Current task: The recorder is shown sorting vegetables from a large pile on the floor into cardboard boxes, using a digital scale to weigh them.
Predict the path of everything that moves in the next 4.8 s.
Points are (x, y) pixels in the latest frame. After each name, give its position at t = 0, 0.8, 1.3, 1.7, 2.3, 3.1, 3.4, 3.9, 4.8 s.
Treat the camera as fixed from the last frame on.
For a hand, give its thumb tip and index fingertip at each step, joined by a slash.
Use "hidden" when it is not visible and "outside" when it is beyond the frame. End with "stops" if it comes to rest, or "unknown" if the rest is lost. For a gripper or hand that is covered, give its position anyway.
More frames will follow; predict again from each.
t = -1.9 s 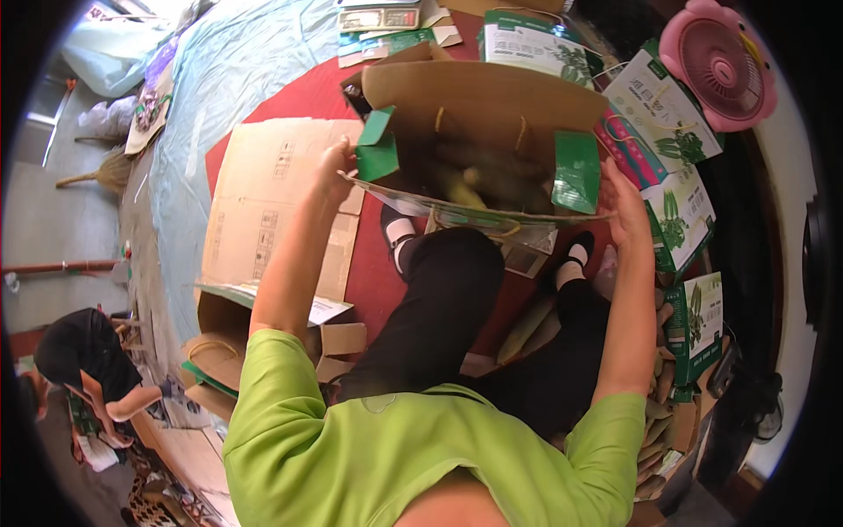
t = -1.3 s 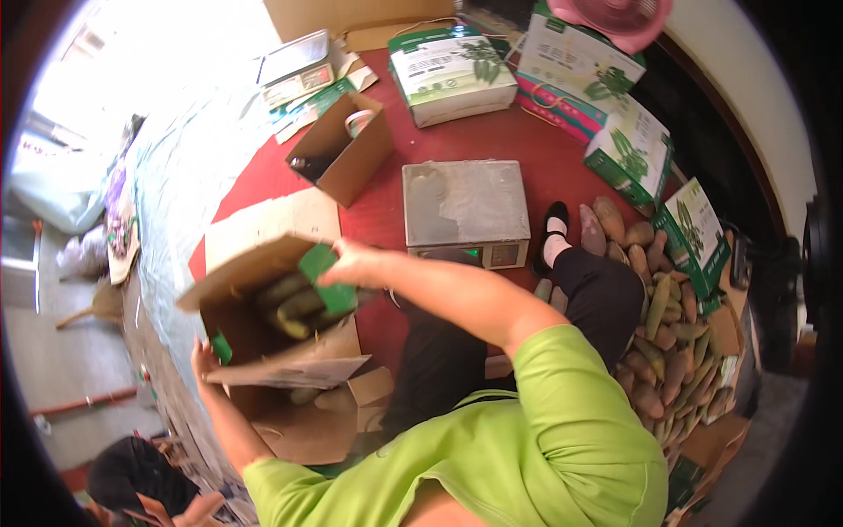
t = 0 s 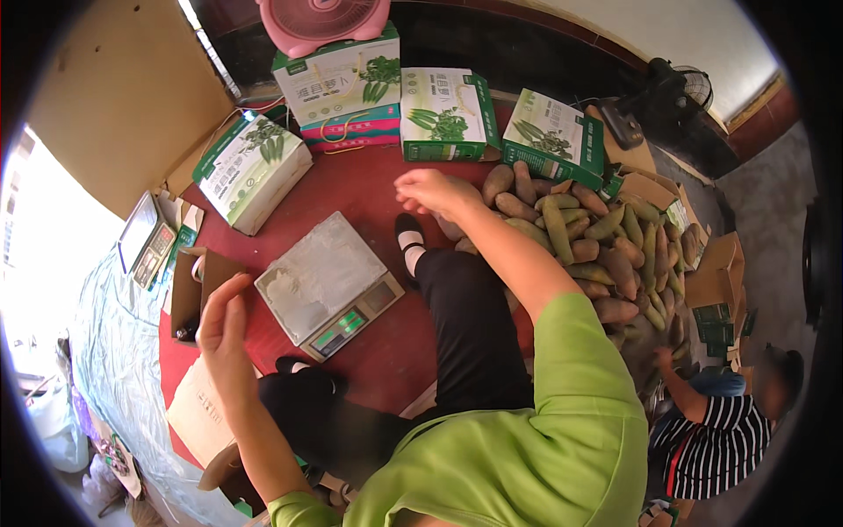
green and white radish gift box with yellow handles: (448, 115) (448, 115) (448, 115) (443, 110) (443, 106) (440, 126) (357, 134) (249, 248) (279, 261)
left hand: (235, 300)/(243, 281) (341, 304)/(343, 293) (350, 300)/(353, 286) (354, 301)/(358, 292) (351, 295)/(353, 284) (316, 278)/(316, 269) (293, 275)/(281, 259) (268, 289)/(213, 261) (299, 319)/(296, 314)
right hand: (399, 188)/(396, 186) (471, 183)/(471, 180) (472, 155)/(487, 157) (473, 147)/(473, 152) (487, 110)/(491, 116) (471, 44)/(489, 29) (387, 37)/(401, 14) (348, 136)/(341, 138) (380, 164)/(371, 188)

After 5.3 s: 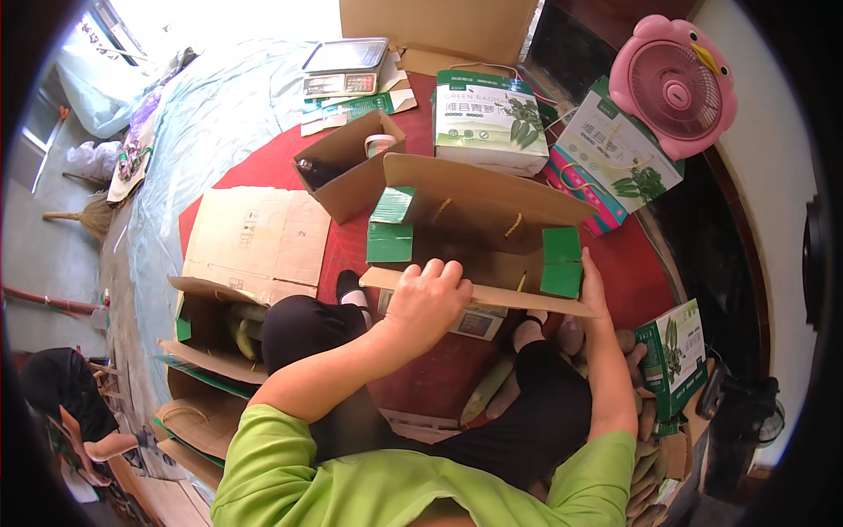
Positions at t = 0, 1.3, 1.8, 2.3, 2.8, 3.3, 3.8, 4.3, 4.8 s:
green and white radish gift box with yellow handles: (477, 237) (478, 251) (480, 271) (482, 262) (478, 253) (479, 246) (484, 246) (493, 252) (491, 243)
green radish: hidden hidden hidden hidden (553, 256) (483, 276) hidden hidden hidden
left hand: (450, 299)/(453, 293) (453, 316)/(462, 303) (447, 330)/(451, 320) (450, 319)/(457, 309) (450, 308)/(450, 305) (451, 308)/(451, 304) (451, 302)/(459, 295) (455, 298)/(460, 293) (438, 290)/(454, 281)
right hand: (585, 248)/(567, 252) (552, 396)/(556, 393) (559, 387)/(559, 387) (572, 382)/(567, 381) (577, 300)/(583, 268) (503, 281)/(502, 253) (597, 348)/(603, 340) (524, 445)/(521, 442) (510, 426)/(516, 428)

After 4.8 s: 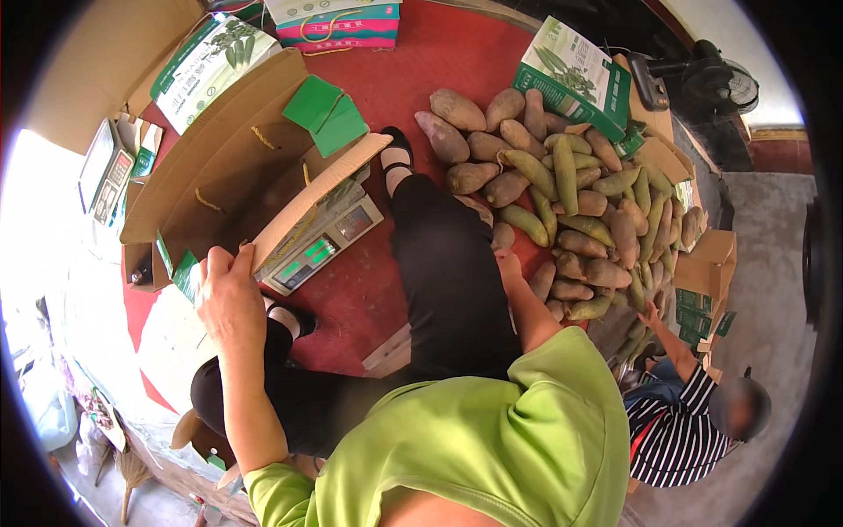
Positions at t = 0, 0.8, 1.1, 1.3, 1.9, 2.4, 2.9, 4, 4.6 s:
green and white radish gift box with yellow handles: (250, 178) (257, 166) (260, 167) (261, 166) (262, 170) (255, 179) (241, 192) (259, 167) (265, 164)
long green radish: (565, 174) (565, 174) (565, 174) (567, 162) (564, 174) (531, 167) (270, 92) hidden hidden
green radish with root tail: (531, 171) (531, 171) (531, 171) (531, 171) (531, 171) (531, 171) (531, 171) (531, 171) (524, 191)
right hand: (487, 260)/(495, 256) (476, 227)/(485, 207) (539, 195)/(553, 182) (560, 190)/(584, 174) (555, 192)/(578, 189) (529, 185)/(537, 175) (342, 122)/(318, 55) (524, 171)/(525, 162) (501, 176)/(509, 176)

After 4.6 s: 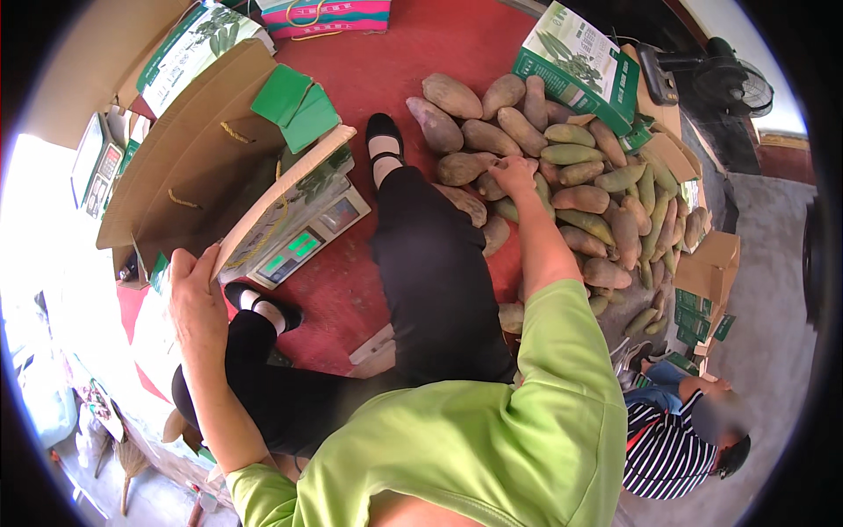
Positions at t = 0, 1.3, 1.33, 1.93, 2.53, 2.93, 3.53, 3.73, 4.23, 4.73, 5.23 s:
green and white radish gift box with yellow handles: (230, 165) (209, 195) (207, 201) (223, 201) (248, 186) (240, 184) (229, 192) (221, 188) (211, 195) (207, 206) (215, 197)
green radish with root tail: (516, 183) (207, 121) (192, 148) hidden hidden hidden hidden hidden hidden hidden hidden
pale green radish: (511, 318) (511, 318) (511, 318) (511, 318) (511, 318) (512, 314) (516, 268) (518, 249) (519, 191) (209, 125) (239, 193)
left hand: (207, 275)/(212, 248) (215, 267)/(220, 245) (212, 267)/(219, 244) (210, 263)/(215, 242) (207, 258)/(209, 239) (206, 264)/(210, 241) (211, 267)/(215, 245) (212, 268)/(216, 246) (224, 273)/(226, 245) stops
right hand: (493, 166)/(501, 166) outside/(247, 51) (202, 53)/(204, 95) (360, 80)/(353, 78) (542, 294)/(539, 291) (487, 316)/(483, 299) (473, 315)/(472, 305) (478, 308)/(476, 297) (523, 195)/(534, 173) (189, 157)/(165, 70) (316, 114)/(313, 84)

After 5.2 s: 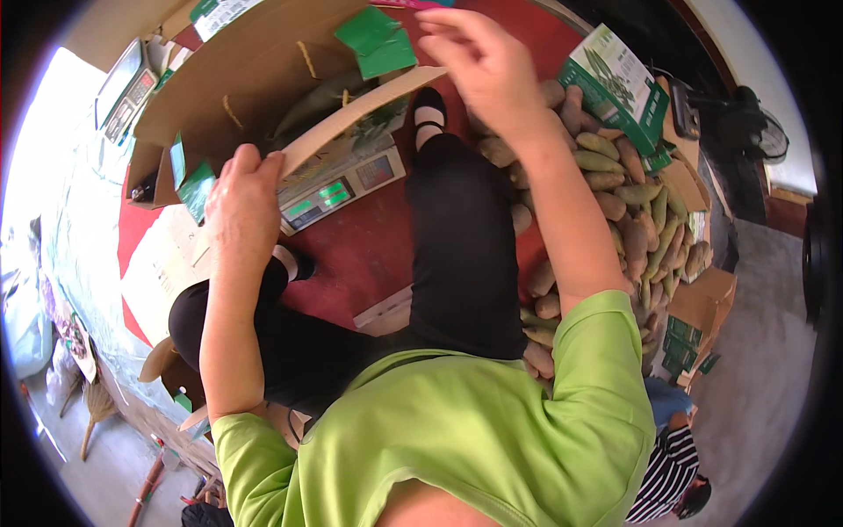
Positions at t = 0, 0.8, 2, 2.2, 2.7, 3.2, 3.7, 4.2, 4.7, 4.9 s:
green and white radish gift box with yellow handles: (290, 103) (313, 101) (318, 96) (310, 95) (294, 101) (291, 104) (304, 101) stops
thick green radish: hidden hidden hidden (503, 297) (570, 149) (304, 72) (292, 115) stops
left hand: (273, 181)/(281, 159) (257, 168)/(267, 148) (264, 168)/(274, 149) (259, 176)/(274, 151) (271, 174)/(282, 151) (272, 177)/(282, 154) (264, 167)/(273, 146) (261, 172)/(271, 150) stops
right hand: (432, 48)/(432, 25) (498, 313)/(502, 306) (480, 305)/(484, 297) (500, 305)/(507, 286) (589, 181)/(616, 162) (412, 34)/outside (554, 221)/(557, 214) (539, 288)/(541, 287) (534, 274)/(542, 269) (527, 264)/(531, 266)

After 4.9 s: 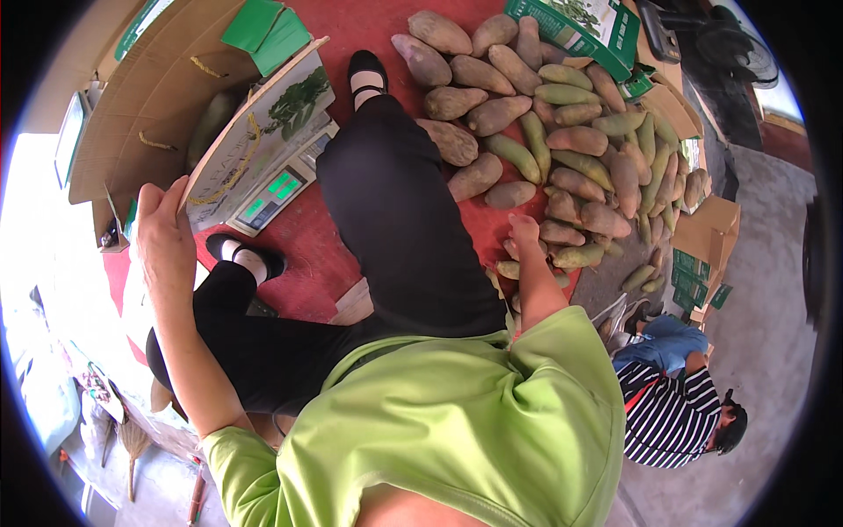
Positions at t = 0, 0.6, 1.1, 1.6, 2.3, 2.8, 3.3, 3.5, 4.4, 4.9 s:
green and white radish gift box with yellow handles: (204, 112) (208, 118) (198, 113) (183, 125) (188, 123) (197, 119) (199, 118) (207, 115) (188, 111) (171, 123)
reddish-brown sweet potato: (510, 195) (510, 195) (510, 195) (465, 31) hidden hidden hidden hidden hidden hidden
tapered green radish: (514, 155) (514, 155) (514, 155) (514, 155) (514, 155) (514, 155) (505, 147) (505, 147) (517, 165) (520, 104)
left hand: (177, 204)/(182, 176) (180, 204)/(185, 176) (188, 208)/(191, 175) (192, 209)/(193, 177) (180, 197)/(185, 173) (183, 187)/(178, 161) (181, 193)/(178, 166) (181, 193)/(179, 164) (199, 202)/(192, 173) (198, 195)/(194, 176)
right hand: (510, 214)/(515, 215) (511, 186)/(511, 204) (506, 193)/(504, 200) (475, 76)/(485, 43) (412, 8)/outside (529, 185)/(529, 182) (519, 156)/(520, 141) (512, 155)/(516, 134) (518, 186)/(537, 163) (522, 117)/(546, 90)

